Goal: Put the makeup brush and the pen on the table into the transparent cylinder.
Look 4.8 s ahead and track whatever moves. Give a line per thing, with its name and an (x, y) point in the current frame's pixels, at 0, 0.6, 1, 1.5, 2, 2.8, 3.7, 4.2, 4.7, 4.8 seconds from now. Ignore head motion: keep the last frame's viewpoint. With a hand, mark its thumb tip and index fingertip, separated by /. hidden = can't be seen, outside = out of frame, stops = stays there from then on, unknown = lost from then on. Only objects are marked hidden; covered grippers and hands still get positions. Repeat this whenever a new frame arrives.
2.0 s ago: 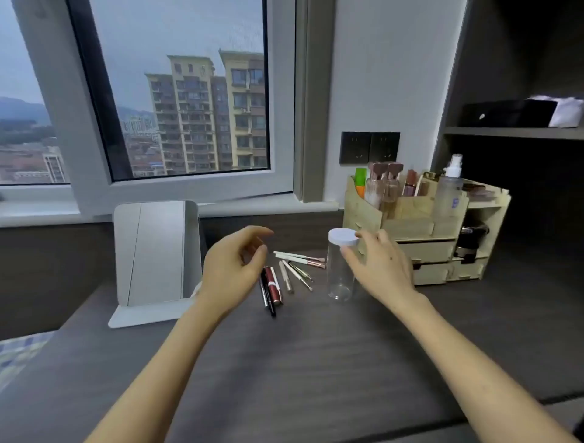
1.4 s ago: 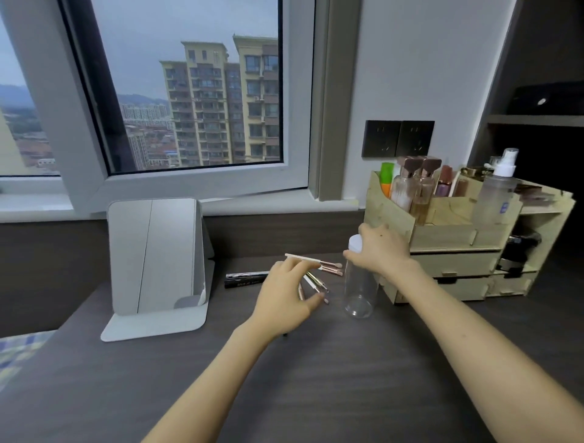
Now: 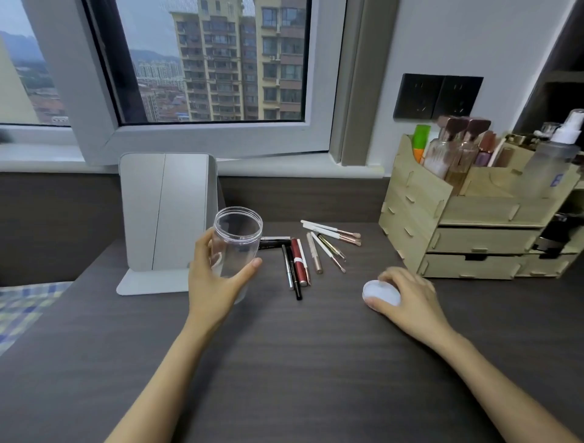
transparent plastic cylinder: (235, 253) (250, 255) (261, 263) (240, 254) (241, 264) (188, 244) (239, 260) (221, 254) (227, 254) (226, 253)
red cosmetic tube: (298, 261) (298, 261) (299, 252) (312, 240) (249, 277) (192, 252) (215, 259) (228, 263) stops
thick black mascara tube: (273, 245) (273, 245) (273, 245) (273, 245) (273, 245) (252, 241) (245, 269) (207, 271) stops
slim black makeup pen: (294, 273) (294, 273) (294, 273) (294, 273) (294, 273) (294, 273) (294, 273) (294, 273) (291, 233) (292, 233)
left hand: (261, 261)/(225, 228) (265, 274)/(232, 230) (271, 280)/(245, 237) (250, 273)/(220, 233) (255, 273)/(234, 238) (205, 254)/(159, 233) (246, 279)/(228, 240) (235, 267)/(208, 234) (240, 265)/(213, 232) (240, 264)/(212, 231)
right hand: (367, 298)/(377, 285) (300, 258)/(310, 248) (312, 255)/(313, 260) (341, 250)/(331, 242) (266, 270)/(266, 266) (275, 238)/(274, 232) (245, 268)/(253, 271) (296, 265)/(306, 267) (316, 249)/(317, 255) (321, 248)/(323, 251)

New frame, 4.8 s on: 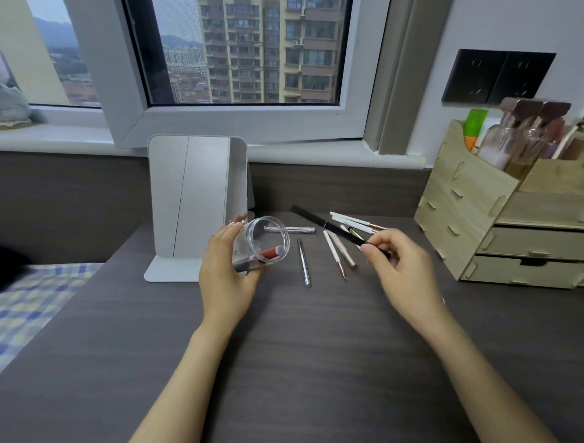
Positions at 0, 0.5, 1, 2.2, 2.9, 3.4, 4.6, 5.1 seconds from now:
transparent plastic cylinder: (256, 245) (268, 255) (247, 240) (264, 251) (253, 242) (256, 244) (267, 247) (267, 247)
red cosmetic tube: (265, 256) (278, 271) (254, 252) (277, 268) (261, 252) (264, 255) (279, 258) (280, 259)
thick black mascara tube: (245, 265) (239, 261) (234, 258) hidden (242, 258) (242, 259) hidden hidden
slim black makeup pen: (330, 227) (282, 260) (256, 247) hidden (264, 246) (266, 249) (280, 251) (280, 252)
silver patterned makeup pen: (290, 229) (290, 229) (290, 229) (266, 250) hidden hidden hidden hidden
thin silver makeup pen: (304, 262) (304, 262) (304, 262) (304, 262) (304, 262) (315, 231) (263, 253) (263, 254)
gold makeup pen: (364, 241) (364, 241) (364, 241) (364, 241) (364, 241) (364, 241) (359, 238) (360, 210)
left hand: (271, 257)/(244, 222) (278, 271)/(265, 229) (256, 259)/(233, 219) (272, 271)/(261, 228) (268, 257)/(241, 219) (268, 259)/(244, 219) (271, 266)/(256, 223) (274, 265)/(257, 223)
right hand: (361, 244)/(364, 248) (293, 260)/(301, 260) (317, 217)/(313, 214) (274, 251)/(290, 247) (298, 270)/(318, 269) (331, 250)/(325, 264) (369, 244)/(377, 247) (379, 233)/(374, 236)

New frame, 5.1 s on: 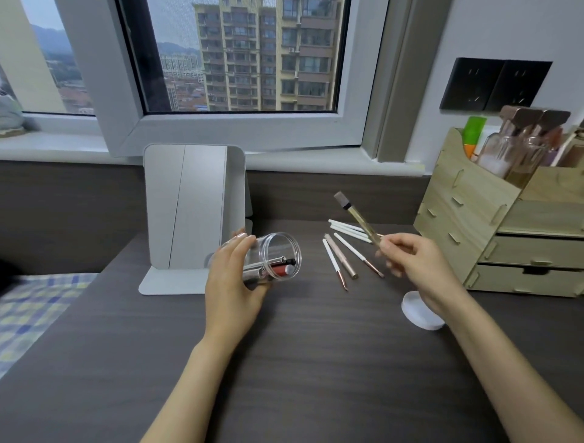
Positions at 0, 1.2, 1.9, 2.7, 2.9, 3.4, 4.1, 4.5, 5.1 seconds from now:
transparent plastic cylinder: (266, 258) (266, 259) (273, 268) (257, 254) (260, 255) (270, 261) (270, 259) (267, 259) (274, 264)
red cosmetic tube: (278, 270) (280, 271) (289, 282) (271, 262) (274, 265) (284, 272) (284, 270) (282, 270) (291, 278)
gold makeup pen: (360, 220) (260, 269) (272, 273) hidden hidden hidden hidden hidden hidden
pale pink makeup pen: (340, 256) (339, 253) (293, 262) (261, 253) (263, 255) hidden hidden hidden hidden
white makeup brush with rose-gold tip: (335, 264) (335, 264) (335, 264) (296, 270) (308, 250) (291, 256) (276, 254) (275, 254) hidden
white makeup brush with rose-gold tip: (359, 255) (359, 255) (359, 255) (359, 255) (359, 255) (355, 252) (352, 249) (359, 237) (284, 261)
left hand: (273, 276)/(255, 234) (267, 280)/(254, 239) (277, 286)/(269, 242) (266, 272)/(243, 232) (269, 273)/(247, 232) (274, 279)/(259, 238) (268, 280)/(257, 238) (267, 279)/(255, 237) (279, 284)/(268, 240)
right hand: (380, 243)/(375, 246) (350, 263)/(357, 267) (318, 262)/(323, 264) (302, 273)/(314, 270) (331, 257)/(334, 267) (342, 248)/(324, 251) (368, 259)/(378, 259) (392, 249)/(385, 256) (295, 257)/(302, 261)

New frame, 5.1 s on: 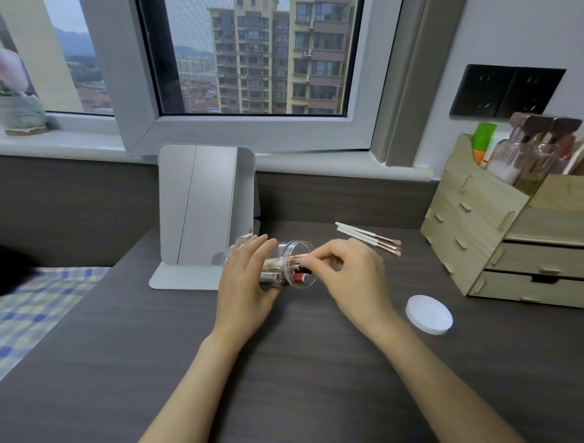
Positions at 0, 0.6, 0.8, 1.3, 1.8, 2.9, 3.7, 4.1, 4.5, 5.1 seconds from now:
transparent plastic cylinder: (280, 263) (279, 259) (280, 260) (280, 261) (280, 260) (284, 263) (283, 262) (285, 269) (293, 270) (292, 268)
red cosmetic tube: (297, 278) (293, 272) (294, 274) (295, 274) (295, 273) (298, 277) (298, 275) (304, 283) stops
white makeup brush with rose-gold tip: (369, 241) (369, 241) (364, 239) (359, 242) (337, 248) (286, 257) hidden hidden hidden hidden
white makeup brush with rose-gold tip: (369, 238) (369, 238) (369, 238) (369, 238) (369, 238) (362, 233) (350, 258) (289, 266) (296, 265) hidden
right hand: (301, 256)/(308, 261) (389, 247)/(394, 248) (388, 250)/(398, 248) (382, 248)/(393, 247) (383, 241)/(377, 250) (384, 246)/(390, 243) (398, 261)/(388, 270) (302, 256)/(311, 263) (393, 241)/(395, 232) (410, 230)/(402, 228)

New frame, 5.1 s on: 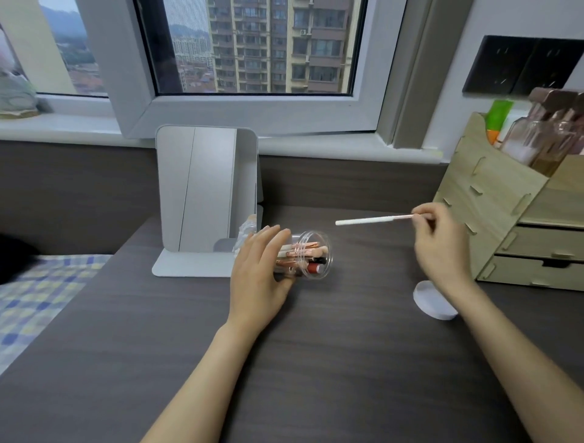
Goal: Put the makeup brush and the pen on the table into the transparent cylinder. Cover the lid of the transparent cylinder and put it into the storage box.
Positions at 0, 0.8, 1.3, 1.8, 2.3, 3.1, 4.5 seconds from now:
transparent plastic cylinder: (297, 255) (290, 252) (297, 242) (312, 278) (311, 280) (314, 282) outside
white round lid: (435, 301) (435, 301) (431, 295) (381, 251) (314, 233) (310, 244) outside
red cosmetic tube: (311, 268) (309, 264) (310, 244) (321, 286) (318, 290) (320, 289) hidden
white makeup brush with rose-gold tip: (381, 219) (298, 248) hidden hidden hidden hidden hidden
left hand: (289, 272)/(287, 229) (296, 274)/(282, 227) (315, 271)/(282, 221) (335, 290)/(312, 245) (334, 289)/(311, 245) (337, 290)/(312, 241) (534, 179)/(512, 130)
right hand: (419, 215)/(411, 212) (310, 239)/(312, 232) (409, 300)/(425, 265) (354, 273)/(359, 202) (307, 259)/(287, 212) (280, 239)/(281, 198) outside

